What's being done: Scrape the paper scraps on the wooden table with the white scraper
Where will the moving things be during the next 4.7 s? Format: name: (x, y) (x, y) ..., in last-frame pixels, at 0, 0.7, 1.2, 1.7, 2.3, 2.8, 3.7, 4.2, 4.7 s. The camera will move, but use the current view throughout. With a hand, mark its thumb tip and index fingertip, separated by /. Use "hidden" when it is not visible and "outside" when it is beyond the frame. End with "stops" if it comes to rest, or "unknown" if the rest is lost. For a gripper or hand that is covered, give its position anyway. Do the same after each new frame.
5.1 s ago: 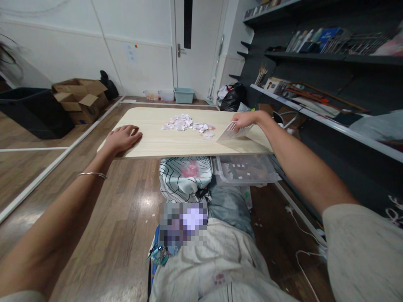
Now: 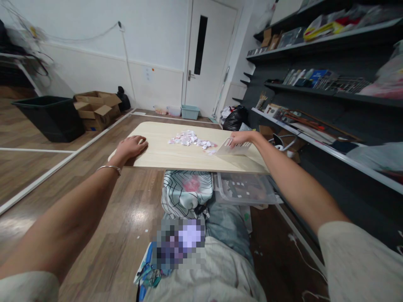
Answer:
white plastic scraper: (230, 148) (227, 150) (229, 153) (240, 156) (231, 151) (228, 151) (245, 153) (246, 158) (248, 163)
right hand: (229, 151)/(229, 149) (232, 153)/(232, 152) (235, 154)/(236, 153) (246, 156)/(247, 154) (236, 152)/(232, 151) (235, 152)/(234, 151) (252, 156)/(251, 155) unknown

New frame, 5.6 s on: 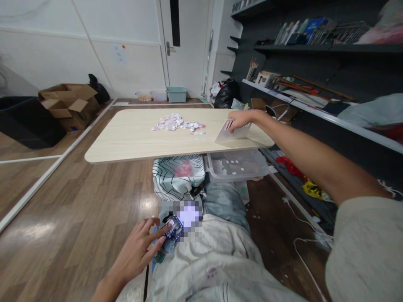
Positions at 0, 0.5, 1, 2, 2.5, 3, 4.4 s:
black smartphone: (173, 228) (170, 228) (166, 235) (173, 231) (173, 220) stops
left hand: (162, 235)/(170, 226) (176, 218)/(173, 214) (169, 244)/(166, 241) (174, 242)/(169, 219) (177, 227)/(168, 212) (178, 219)/(168, 213) (176, 213)/(166, 220)
right hand: (228, 136)/(228, 132) (229, 135)/(228, 132) (226, 137)/(227, 132) (230, 130)/(227, 130) (230, 130)/(227, 129) (227, 132)/(224, 129) (220, 135)/(222, 130)

